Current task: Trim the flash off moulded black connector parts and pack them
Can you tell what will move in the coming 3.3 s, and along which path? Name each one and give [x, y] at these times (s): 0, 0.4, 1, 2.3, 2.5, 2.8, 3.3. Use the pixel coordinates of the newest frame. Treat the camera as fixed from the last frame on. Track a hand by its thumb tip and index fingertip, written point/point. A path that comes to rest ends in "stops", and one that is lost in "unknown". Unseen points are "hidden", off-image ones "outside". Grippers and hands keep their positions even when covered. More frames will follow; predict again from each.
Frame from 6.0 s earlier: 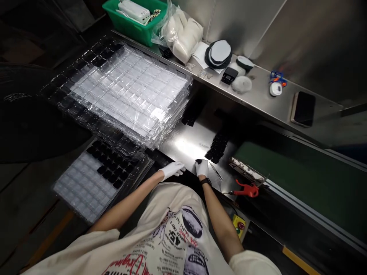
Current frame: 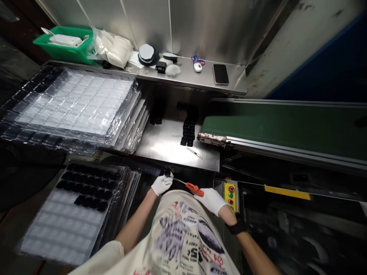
red air blow gun: [193, 189] [222, 147] [209, 146] stops
black connector part: [167, 172] [171, 159] [179, 144] [169, 132] [150, 135] [140, 144] [163, 132]
left hand: [170, 175]/[168, 174] [172, 161]/[170, 160] [183, 145]/[180, 148] [168, 131]/[166, 136] [158, 128]/[150, 141] [152, 135]/[149, 150] [160, 128]/[159, 139]
right hand: [194, 196]/[197, 199] [217, 152]/[219, 154] [180, 145]/[181, 138] [170, 134]/[184, 112] [202, 123]/[205, 112] [193, 124]/[189, 114] [184, 123]/[179, 120]

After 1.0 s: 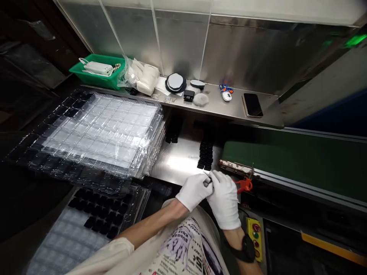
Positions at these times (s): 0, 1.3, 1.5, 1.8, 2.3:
black connector part: [207, 181] [208, 184] [186, 184] [169, 187] [199, 180]
left hand: [212, 184]/[209, 189] [209, 184]/[203, 186] [199, 181]/[183, 189] [185, 181]/[176, 190] [197, 177]/[193, 185]
right hand: [209, 183]/[208, 172] [216, 194]/[232, 168] [265, 194]/[260, 172] [249, 190]/[238, 170] [234, 183]/[223, 172]

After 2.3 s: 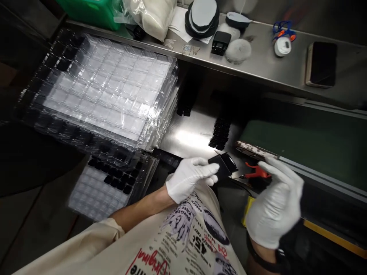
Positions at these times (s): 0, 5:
black connector part: [222, 167] [219, 158]
left hand: [222, 164]/[212, 171] [217, 161]/[216, 157]
right hand: [283, 183]/[263, 164] [233, 167]/[235, 167]

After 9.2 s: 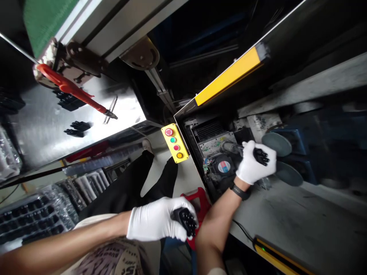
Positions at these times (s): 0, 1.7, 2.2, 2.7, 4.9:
black connector part: [81, 125] [81, 125] [81, 125] [81, 125] [72, 132]
black connector part: [186, 220] [170, 189] [162, 182] [163, 179] [22, 124]
black connector part: [261, 157] [266, 158] [266, 157] [266, 158] [33, 132]
left hand: [192, 245]/[192, 223] [176, 200]/[179, 188] [169, 192]/[173, 184] [168, 188]/[172, 178] [67, 138]/[70, 135]
right hand: [252, 139]/[252, 144] [252, 141]/[254, 147] [249, 140]/[254, 148] [251, 142]/[255, 149] [89, 136]/[92, 132]

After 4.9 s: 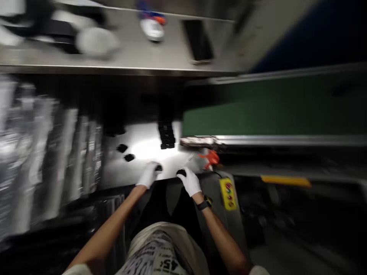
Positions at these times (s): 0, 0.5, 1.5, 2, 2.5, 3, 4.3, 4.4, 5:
black connector part: [158, 168] [200, 194] [232, 210] [280, 227] [290, 227] [295, 215] [288, 210] [287, 208] [280, 204]
black connector part: [181, 173] [309, 244] [294, 230] hidden hidden hidden hidden hidden hidden
left hand: [162, 171]/[163, 169] [210, 203]/[203, 193] [246, 223]/[235, 208] [295, 242]/[284, 222] [281, 237]/[295, 222] [254, 224]/[244, 201] [253, 218]/[242, 200] [252, 217]/[242, 200] [246, 211]/[236, 196]
right hand: [181, 175]/[182, 172] [300, 241]/[302, 238] [296, 229]/[291, 231] [318, 246]/[306, 233] [291, 231]/[292, 225] [292, 219]/[294, 218] [284, 214]/[288, 213] [284, 213]/[288, 212] [286, 209]/[281, 205]

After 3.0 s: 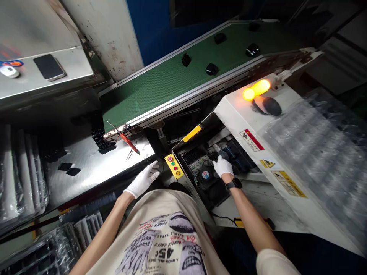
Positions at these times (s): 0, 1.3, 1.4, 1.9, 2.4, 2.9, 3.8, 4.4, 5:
black connector part: [65, 167] [65, 167] [65, 167] [65, 167] [65, 167] [65, 167] [65, 167] [73, 171] [81, 177]
left hand: [159, 173]/[158, 162] [158, 169]/[158, 162] [159, 168]/[159, 162] [157, 167]/[157, 161] [153, 168]/[153, 164] [144, 170]/[144, 165] [87, 186]/[92, 183] unknown
right hand: [213, 161]/[217, 160] [210, 161]/[215, 159] [210, 160]/[215, 159] [212, 157]/[213, 156] [212, 149]/[211, 159] [213, 165]/[221, 170] unknown

